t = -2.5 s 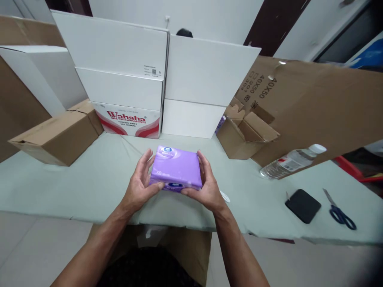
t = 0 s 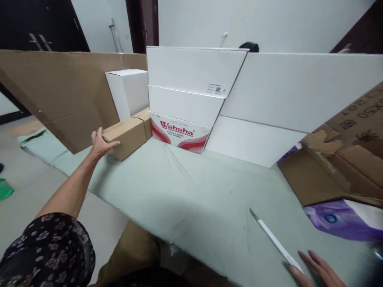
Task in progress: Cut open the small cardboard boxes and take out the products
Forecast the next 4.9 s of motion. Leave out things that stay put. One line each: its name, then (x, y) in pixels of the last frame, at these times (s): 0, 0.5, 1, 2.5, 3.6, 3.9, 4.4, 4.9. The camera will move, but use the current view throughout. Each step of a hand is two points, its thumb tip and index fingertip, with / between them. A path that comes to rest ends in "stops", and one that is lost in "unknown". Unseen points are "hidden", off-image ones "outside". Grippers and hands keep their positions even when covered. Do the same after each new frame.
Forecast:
small taped cardboard box: (124, 138) (156, 176) (218, 206) (214, 204) (210, 202) (212, 203) (219, 204) (222, 205)
white utility knife: (275, 242) (276, 245) (286, 256) (215, 190) (205, 184) (208, 187) (234, 197) (325, 245)
left hand: (121, 139)/(101, 128) (140, 192)/(136, 164) (189, 204)/(185, 165) (197, 196)/(198, 167) (196, 197)/(195, 165) (196, 197)/(195, 166) (196, 197)/(198, 169) (195, 196)/(197, 170)

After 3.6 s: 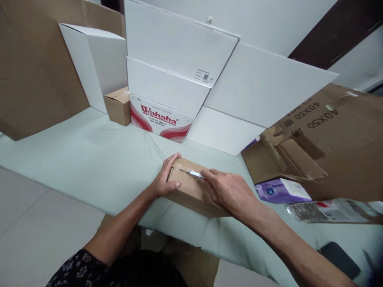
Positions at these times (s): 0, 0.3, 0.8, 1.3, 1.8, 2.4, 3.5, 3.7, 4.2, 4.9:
small taped cardboard box: (194, 188) (196, 188) (201, 188) (201, 189) (200, 188) (202, 192) (202, 189) (198, 185) (206, 190) (202, 188)
white utility knife: (194, 173) (197, 175) (220, 184) (277, 213) (258, 209) (285, 252) stops
left hand: (180, 184)/(179, 153) (180, 184)/(179, 153) (180, 184)/(182, 156) (179, 183)/(181, 157) (178, 181)/(173, 156) (174, 189)/(170, 187) (162, 197)/(170, 195) (171, 179)/(175, 178) (184, 187)/(188, 191) (176, 177)/(171, 169)
right hand: (204, 179)/(205, 182) (209, 177)/(207, 181) (237, 188)/(230, 193) (275, 213)/(270, 212) (253, 210)/(247, 205) (257, 216)/(247, 206) (215, 182)/(215, 167) (219, 179)/(216, 166) (244, 185)/(235, 181) (216, 208)/(212, 188)

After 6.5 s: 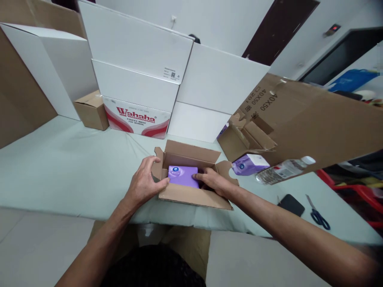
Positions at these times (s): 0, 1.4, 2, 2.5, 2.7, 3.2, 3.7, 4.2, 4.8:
small taped cardboard box: (189, 177) (185, 169) (173, 170) stops
purple tissue pack: (184, 176) (222, 155) (226, 174) (227, 175) (228, 175) (227, 175) (224, 174) (223, 173) (178, 165)
left hand: (164, 176)/(159, 161) (161, 168)/(162, 157) (205, 202)/(185, 142) (208, 193)/(183, 138) (209, 193)/(186, 138) (208, 191)/(187, 139) (206, 192)/(185, 139) (206, 193)/(183, 137) (171, 185)/(145, 134)
right hand: (190, 175)/(193, 176) (238, 149)/(230, 148) (244, 162)/(223, 160) (254, 191)/(230, 165) (247, 193)/(231, 166) (238, 193)/(231, 168) (234, 192)/(229, 170) (234, 191)/(231, 169) (243, 190)/(243, 183)

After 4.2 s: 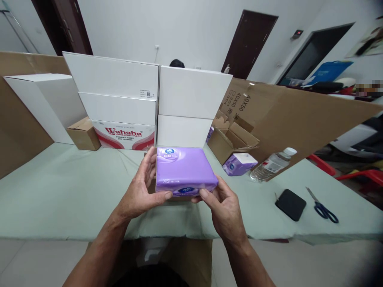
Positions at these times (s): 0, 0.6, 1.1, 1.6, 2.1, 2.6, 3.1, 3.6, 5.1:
small taped cardboard box: (153, 182) (153, 182) (182, 175) (271, 180) (282, 194) (269, 182) (263, 176) (253, 171) (232, 147)
purple tissue pack: (184, 171) (146, 170) (130, 173) (134, 176) (153, 186) (164, 189) (164, 188) (168, 190) (173, 191)
left hand: (174, 193)/(154, 146) (137, 188)/(119, 147) (119, 191)/(104, 152) (129, 188)/(115, 156) (147, 194)/(137, 166) (159, 194)/(148, 168) (159, 192)/(148, 168) (164, 195)/(153, 170) (169, 196)/(157, 170)
right hand: (200, 188)/(201, 168) (220, 188)/(220, 180) (195, 188)/(192, 187) (290, 217)/(288, 219) (291, 216)/(296, 223) (276, 201)/(279, 205) (270, 193)/(270, 197) (257, 186)/(257, 186) (230, 158)/(236, 153)

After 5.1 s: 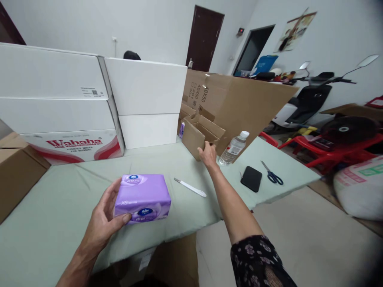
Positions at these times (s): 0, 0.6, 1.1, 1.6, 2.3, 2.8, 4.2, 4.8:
purple tissue pack: (142, 198) (160, 199) (213, 165) (207, 153) stops
white utility knife: (191, 187) (191, 187) (191, 187) (191, 187) (186, 183) (185, 181) (109, 181) (123, 179)
small taped cardboard box: (18, 177) (18, 177) (18, 177) (18, 177) outside (53, 206) (70, 197) (75, 195)
left hand: (132, 209)/(120, 180) (150, 214)/(138, 178) (156, 210)/(151, 182) (117, 213)/(117, 199) outside (106, 217)/(103, 177) (115, 195)/(113, 171) (115, 194)/(113, 172)
right hand: (199, 148)/(204, 142) (181, 213)/(179, 168) (203, 166)/(225, 153) (203, 170)/(212, 165) (191, 189)/(193, 185) (195, 186)/(195, 183) (133, 176)/(136, 177) (148, 174)/(148, 177)

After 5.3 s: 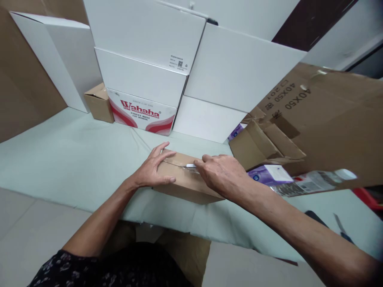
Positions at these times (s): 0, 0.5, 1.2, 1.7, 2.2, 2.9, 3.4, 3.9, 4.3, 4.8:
white utility knife: (190, 166) (190, 170) (201, 172) (201, 173) (221, 180) (203, 174) (218, 178) (228, 188) (234, 194) (259, 221)
small taped cardboard box: (186, 179) (186, 179) (189, 179) (188, 179) (192, 181) (190, 181) (188, 179) (190, 180) (193, 181) (193, 181)
left hand: (176, 182)/(176, 155) (173, 186)/(178, 159) (174, 186)/(177, 160) (173, 186)/(176, 160) (172, 185)/(176, 160) (174, 186)/(176, 159) (173, 185)/(176, 159) (171, 184)/(175, 158) (168, 176)/(164, 155) (166, 181)/(163, 167)
right hand: (206, 168)/(202, 170) (208, 171)/(202, 173) (227, 177)/(214, 177) (220, 178)/(215, 181) (239, 181)/(232, 185) (217, 178)/(214, 180) (234, 180)/(230, 183) unknown

